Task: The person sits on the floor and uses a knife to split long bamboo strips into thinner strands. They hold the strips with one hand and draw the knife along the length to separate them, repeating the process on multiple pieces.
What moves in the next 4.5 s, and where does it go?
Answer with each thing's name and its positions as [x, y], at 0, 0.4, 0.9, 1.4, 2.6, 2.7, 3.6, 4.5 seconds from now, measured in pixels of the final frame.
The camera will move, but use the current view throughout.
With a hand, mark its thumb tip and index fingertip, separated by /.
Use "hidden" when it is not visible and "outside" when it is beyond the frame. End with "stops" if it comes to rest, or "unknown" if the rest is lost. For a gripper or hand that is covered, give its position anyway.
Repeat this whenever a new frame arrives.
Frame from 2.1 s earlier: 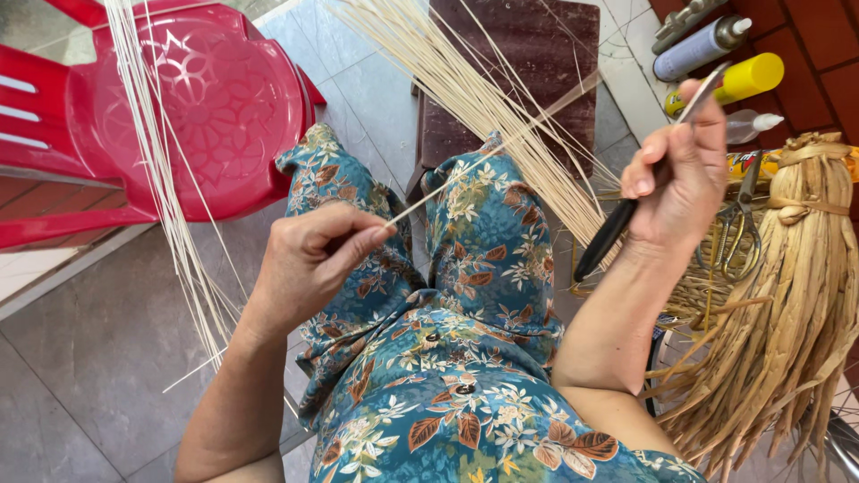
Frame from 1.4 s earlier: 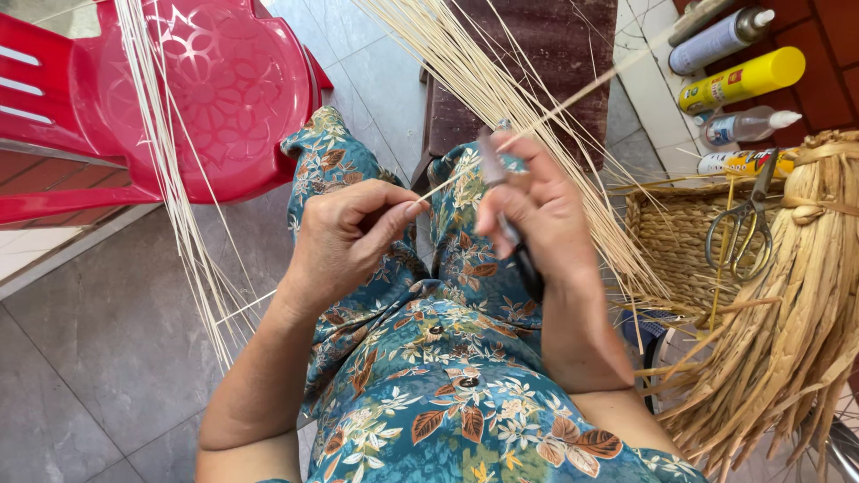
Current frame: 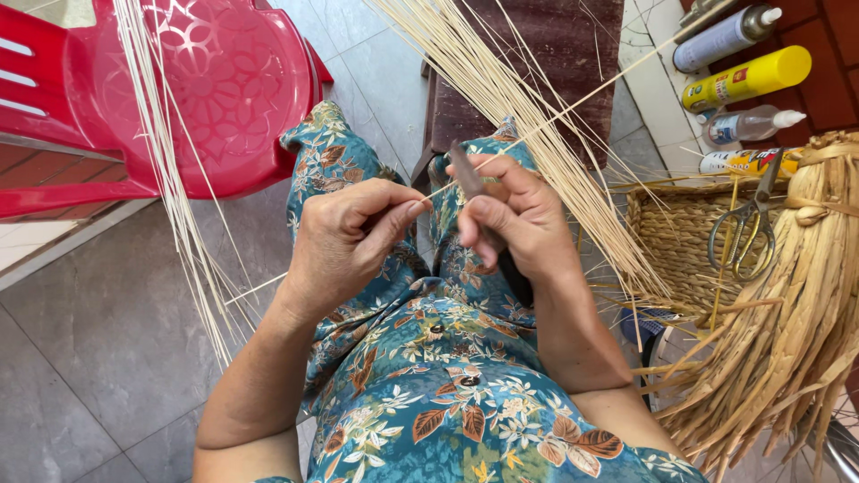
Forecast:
knife with black and red handle: [490, 224] [535, 208] [578, 189] [682, 170] [520, 196] [538, 189] [470, 223] [529, 192]
thin bamboo strand: [450, 184] [465, 186] [463, 188] [430, 203] [437, 179] [444, 177] [464, 152] [461, 171]
left hand: [416, 205]/[419, 200] [401, 218]/[408, 219] [369, 231]/[375, 229] [328, 241]/[337, 238] [405, 198]/[409, 195] [398, 204]/[402, 200] [417, 186]/[422, 180] [391, 214]/[394, 206]
right hand: [473, 197]/[459, 167] [528, 176]/[512, 150] [586, 151]/[571, 124] [726, 114]/[719, 93] [506, 164]/[491, 138] [534, 146]/[522, 117] [452, 197]/[438, 160] [522, 151]/[509, 127]

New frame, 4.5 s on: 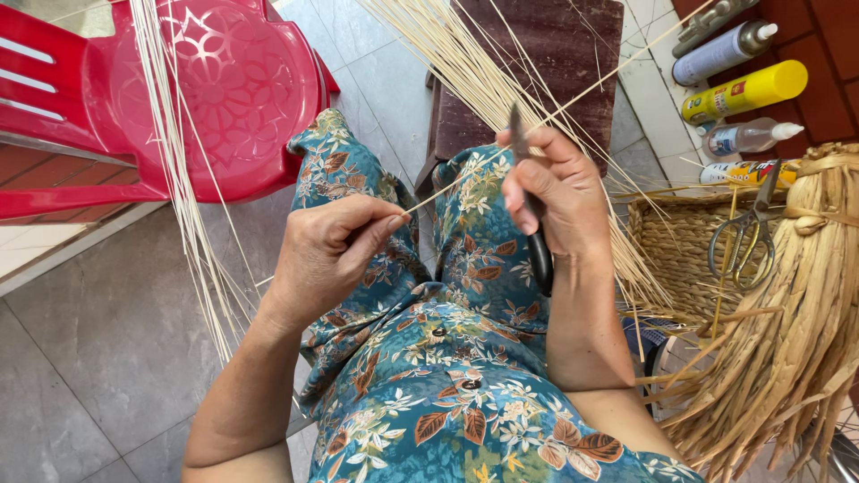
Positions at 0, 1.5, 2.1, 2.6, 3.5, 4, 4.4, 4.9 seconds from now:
knife with black and red handle: [530, 199] [478, 217] [478, 214] [501, 201] [476, 215] [461, 223] [490, 201] [475, 215]
thin bamboo strand: [463, 178] [455, 159] [455, 161] [452, 170] [461, 149] [462, 155] [447, 167] [459, 161]
left hand: [395, 220]/[398, 212] [409, 200]/[409, 193] [406, 199]/[407, 194] [400, 207]/[403, 201] [410, 187]/[418, 176] [412, 189]/[415, 185] [405, 196]/[406, 192] [405, 204]/[405, 198]
right hand: [523, 159]/[510, 135] [463, 188]/[453, 155] [468, 190]/[456, 151] [488, 171]/[473, 146] [463, 188]/[449, 142] [443, 196]/[427, 167] [473, 171]/[460, 150] [458, 189]/[444, 158]

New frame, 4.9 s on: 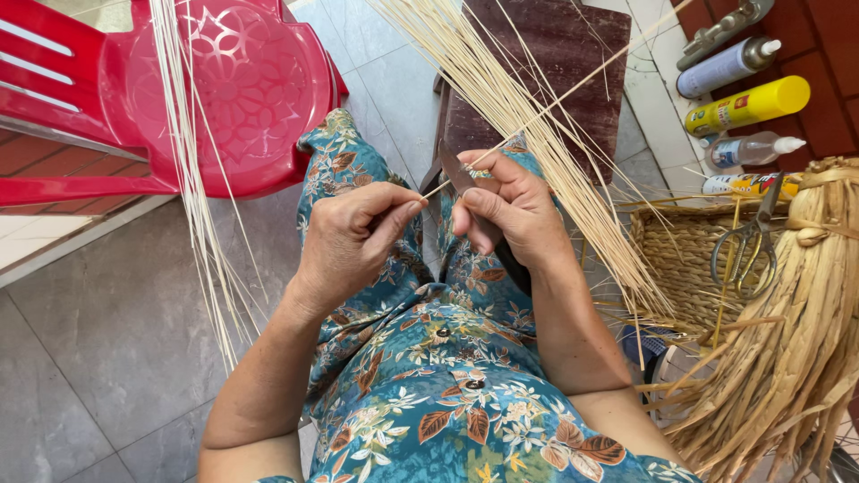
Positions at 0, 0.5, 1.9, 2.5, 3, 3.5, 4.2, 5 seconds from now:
knife with black and red handle: [483, 219] [593, 166] [510, 196] [495, 203] [558, 184] [581, 175] [490, 202] [500, 194]
thin bamboo strand: [470, 165] [419, 190] [455, 166] [446, 167] [457, 173] [379, 209] [169, 129] hidden
left hand: [416, 206]/[416, 199] [374, 214]/[379, 211] [382, 215]/[390, 213] [402, 198]/[411, 195] [353, 227]/[366, 228] [340, 228]/[352, 231] [168, 118]/[165, 117] [320, 93]/[320, 77]
right hand: [468, 193]/[455, 162] [600, 115]/[596, 81] [497, 160]/[487, 134] [480, 169]/[469, 141] [552, 138]/[544, 116] [586, 124]/[583, 101] [470, 167]/[460, 142] [487, 155]/[477, 138]

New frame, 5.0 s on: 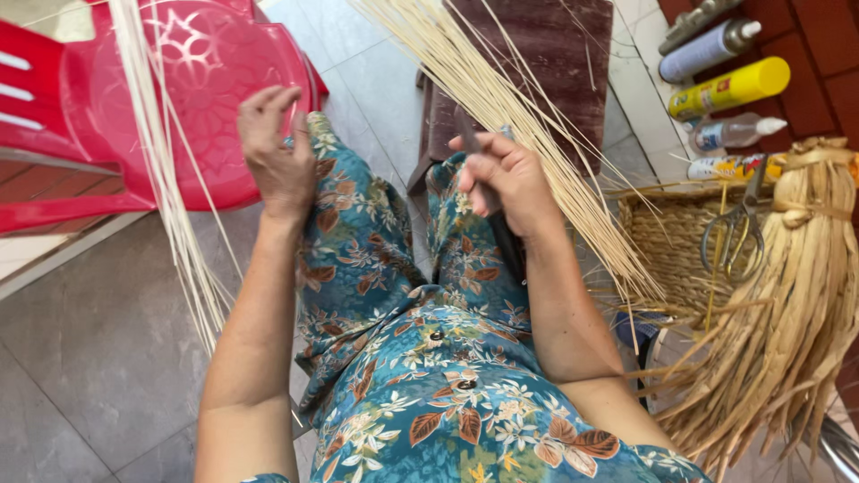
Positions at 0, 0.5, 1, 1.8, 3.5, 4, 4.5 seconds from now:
knife with black and red handle: [489, 195] [580, 117] [601, 97] [727, 87] [613, 193] [578, 154] [541, 114]
long flat bamboo strip: hidden hidden [568, 51] [700, 158] hidden hidden hidden
left hand: [300, 100]/[299, 84] [388, 111]/[393, 99] [391, 113]/[398, 104] [434, 121]/[438, 94] unknown
right hand: [474, 155]/[463, 138] [560, 106]/[570, 102] [579, 90]/[586, 87] [760, 42]/[762, 49] [594, 184]/[593, 179] [533, 82]/[565, 55] [623, 123]/[630, 105]

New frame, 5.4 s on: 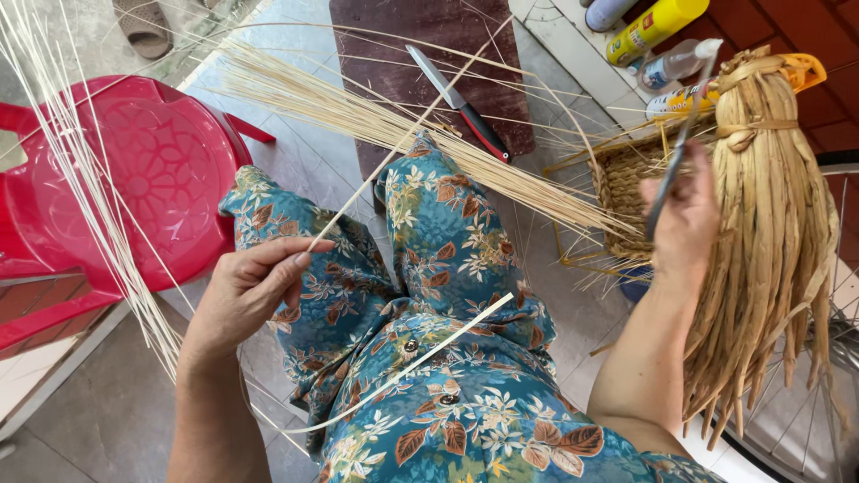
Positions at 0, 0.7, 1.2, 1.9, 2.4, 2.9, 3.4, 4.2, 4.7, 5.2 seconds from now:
knife with black and red handle: [459, 103] [459, 103] [459, 103] [459, 103] [459, 103] [459, 103] [459, 103] [474, 144] [458, 188] [420, 232]
long flat bamboo strip: [306, 254] [319, 251] [223, 359] [200, 345] [69, 429] [142, 403] [306, 238] [311, 228] [326, 237] [337, 239]
large metal scissors: [678, 154] [578, 170] [677, 166] [631, 175] stops
left hand: [303, 257]/[323, 244] [314, 255]/[333, 241] [197, 223]/[210, 202] outside outside unknown
right hand: [647, 188]/[681, 149] [557, 197]/[563, 167] [667, 180]/[696, 157] [475, 334]/[450, 306] [468, 340]/[449, 337] [378, 264]/[365, 259] [391, 169]/[379, 152] [467, 149]/[463, 133] [440, 191]/[432, 162] [414, 222]/[388, 203]

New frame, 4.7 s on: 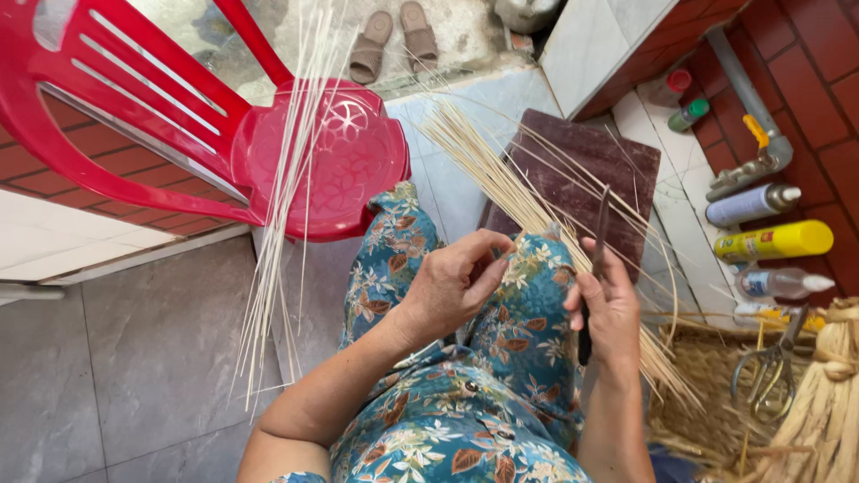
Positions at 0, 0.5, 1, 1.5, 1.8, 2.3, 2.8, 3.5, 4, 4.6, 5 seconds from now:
knife with black and red handle: [593, 275] [557, 291] [564, 294] [553, 302] [555, 303] [554, 305] [554, 307] [560, 307] [560, 304] [559, 303] [557, 297]
long flat bamboo strip: [503, 254] [509, 260] [521, 265] stops
left hand: [504, 262]/[509, 246] [509, 271]/[518, 242] [514, 276]/[526, 248] [517, 281]/[534, 242] [518, 281]/[535, 240] [520, 278]/[539, 241] [521, 273]/[543, 239] [527, 277]/[547, 244] [522, 274]/[549, 246] [522, 280]/[543, 248] [520, 275]/[542, 246]
right hand: [581, 269]/[582, 244] [568, 280]/[540, 254] [585, 285]/[548, 252] [575, 289]/[549, 243] [576, 292]/[554, 245] [574, 297]/[555, 247] [576, 301]/[559, 249] [582, 304]/[563, 250] [582, 302]/[564, 253] [580, 293]/[558, 247] [575, 286]/[560, 248]

